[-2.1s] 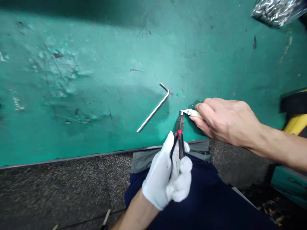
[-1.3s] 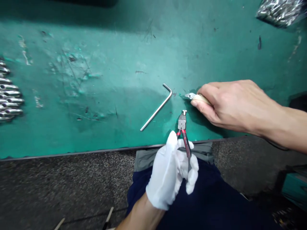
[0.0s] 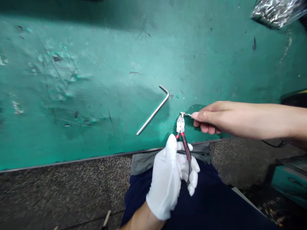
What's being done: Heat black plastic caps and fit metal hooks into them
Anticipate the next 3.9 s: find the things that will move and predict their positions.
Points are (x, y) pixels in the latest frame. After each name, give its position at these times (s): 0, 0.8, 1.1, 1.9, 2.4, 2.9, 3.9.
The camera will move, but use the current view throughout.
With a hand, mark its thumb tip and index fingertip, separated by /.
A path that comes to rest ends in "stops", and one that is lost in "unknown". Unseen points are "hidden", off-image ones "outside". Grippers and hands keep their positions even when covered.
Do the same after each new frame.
red and black handled pliers: (181, 133) (181, 132) (181, 132) (182, 133) (182, 133) (181, 132) (181, 146)
cream handled cutters: (194, 116) (194, 114) (194, 115) (192, 116) (192, 116) (191, 117) (206, 118)
small metal hook: (182, 114) (182, 114) (182, 114) (182, 114) (183, 114) (182, 114) (186, 124)
left hand: (171, 138)/(193, 150) (172, 136)/(192, 149) (173, 137)/(192, 150) (176, 136)/(194, 152) (175, 136)/(192, 150) (173, 138)/(193, 150) (173, 150)/(193, 167)
right hand: (190, 115)/(201, 131) (189, 117)/(199, 130) (190, 117)/(200, 131) (188, 120)/(210, 132) (188, 118)/(202, 134) (188, 118)/(199, 134) (194, 127)/(192, 133)

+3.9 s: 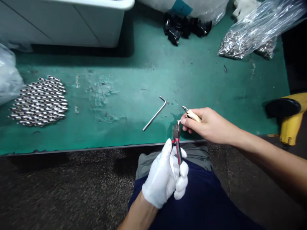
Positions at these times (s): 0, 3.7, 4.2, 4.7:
red and black handled pliers: (176, 139) (36, 148) (33, 150) hidden
cream handled cutters: (191, 114) hidden hidden (202, 118)
left hand: (170, 142)/(186, 155) (38, 162)/(0, 157) (37, 160)/(4, 157) unknown

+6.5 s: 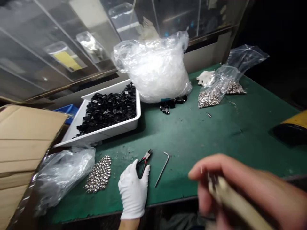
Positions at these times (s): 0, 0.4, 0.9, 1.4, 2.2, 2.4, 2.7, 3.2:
red and black handled pliers: (145, 159) (145, 160) (143, 161) (144, 159) (163, 166) (174, 167) (176, 167) (178, 178)
cream handled cutters: (228, 195) (223, 141) (231, 140) stops
black plastic cap: (165, 110) (165, 110) (163, 111) (185, 139) (189, 151) (190, 151) (191, 154) (188, 161)
left hand: (147, 167)/(136, 161) (145, 167)/(135, 162) (142, 167)/(134, 164) (143, 166)/(135, 162) (161, 175)/(152, 164) (172, 177)/(162, 164) (176, 178)/(169, 168) (177, 186)/(176, 177)
right hand: (201, 179)/(195, 169) (214, 140)/(216, 131) (164, 114)/(166, 110) (183, 141)/(182, 137) (190, 155)/(187, 149) (191, 156)/(189, 149) (193, 160)/(190, 152) (191, 167)/(186, 159)

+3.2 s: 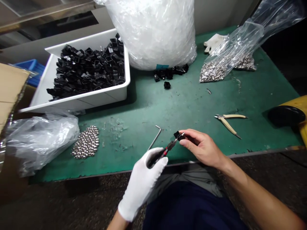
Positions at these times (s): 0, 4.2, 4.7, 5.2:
red and black handled pliers: (166, 150) (131, 144) stops
black plastic cap: (179, 136) (139, 136) stops
yellow heat gun: (295, 114) hidden (203, 130) (204, 129)
left hand: (166, 157)/(164, 150) (121, 147)/(140, 148) (119, 146)/(140, 148) (119, 145)/(139, 149)

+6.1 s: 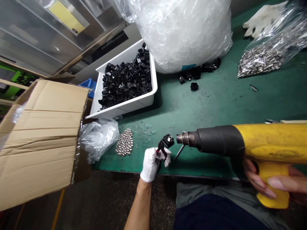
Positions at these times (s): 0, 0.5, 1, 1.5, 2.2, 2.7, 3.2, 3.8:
left hand: (153, 148)/(169, 153) (153, 146)/(167, 161) (152, 144)/(166, 163) (154, 143)/(165, 162) (155, 144)/(167, 161) (155, 145)/(168, 160) stops

